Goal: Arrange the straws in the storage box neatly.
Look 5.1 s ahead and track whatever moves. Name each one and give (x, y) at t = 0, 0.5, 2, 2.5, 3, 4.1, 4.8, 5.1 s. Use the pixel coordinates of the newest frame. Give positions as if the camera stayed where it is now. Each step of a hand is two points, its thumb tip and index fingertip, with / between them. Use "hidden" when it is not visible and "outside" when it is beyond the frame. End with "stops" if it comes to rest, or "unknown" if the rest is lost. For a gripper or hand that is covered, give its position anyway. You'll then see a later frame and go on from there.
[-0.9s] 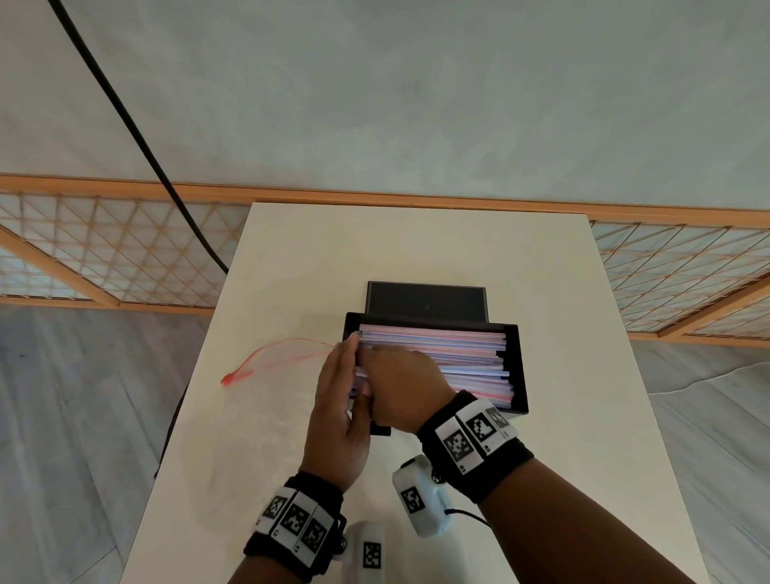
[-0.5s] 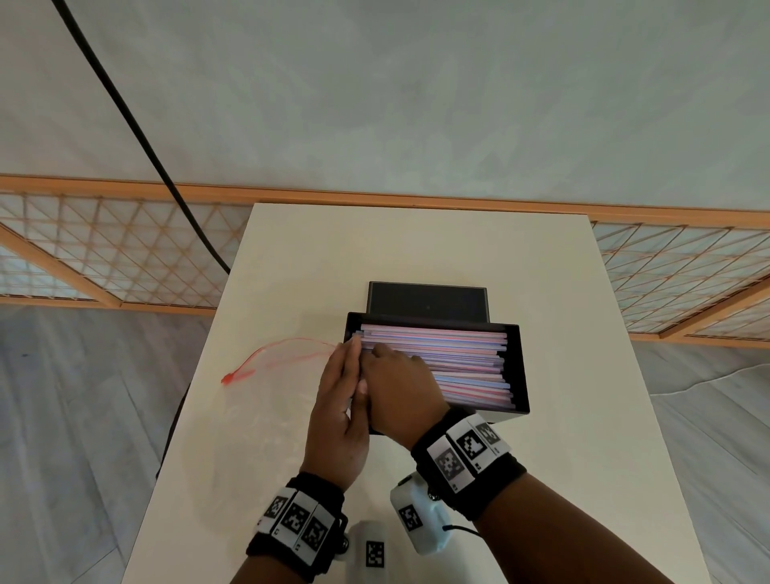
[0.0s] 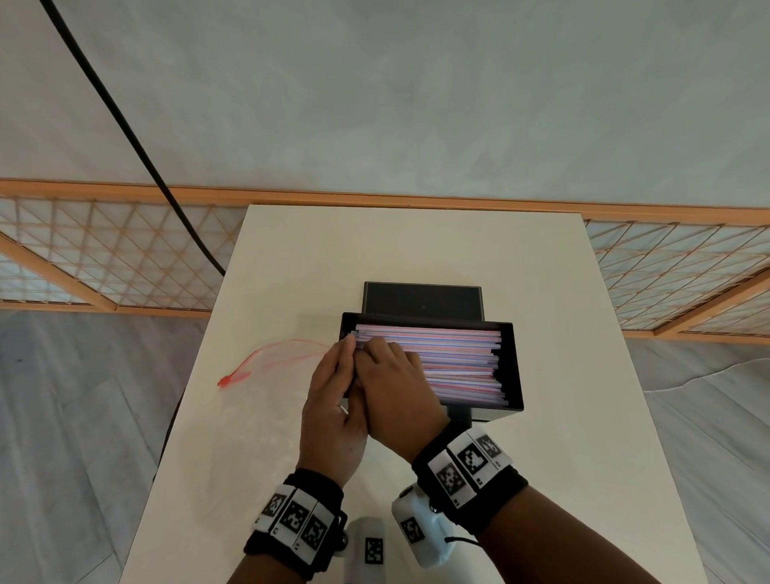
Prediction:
left hand: (358, 384)/(352, 342) (390, 386)/(403, 322) (406, 378)/(395, 329) (399, 360)/(392, 336) (409, 366)/(387, 353) (386, 381)/(389, 345) (406, 383)/(390, 336) (410, 390)/(385, 349)
right hand: (356, 389)/(353, 366) (451, 387)/(444, 330) (425, 384)/(445, 335) (429, 359)/(444, 341) (428, 357)/(452, 361) (459, 376)/(455, 354) (429, 386)/(448, 348) (436, 410)/(451, 376)

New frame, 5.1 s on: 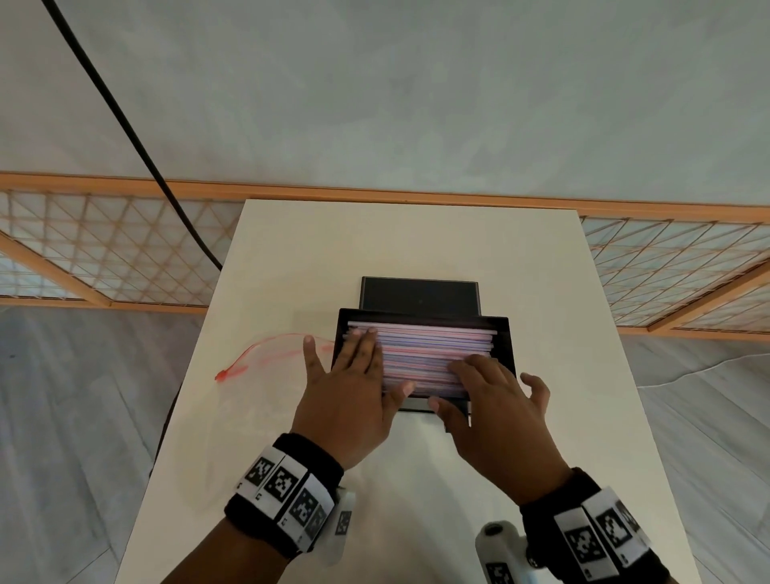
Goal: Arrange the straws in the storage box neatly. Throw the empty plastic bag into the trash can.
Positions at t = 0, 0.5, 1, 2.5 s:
left hand: (407, 382)/(382, 342) (398, 371)/(383, 346) (391, 366)/(381, 329) (314, 391)/(293, 345)
right hand: (432, 402)/(448, 369) (432, 386)/(448, 364) (445, 363)/(459, 341) (518, 355)/(520, 320)

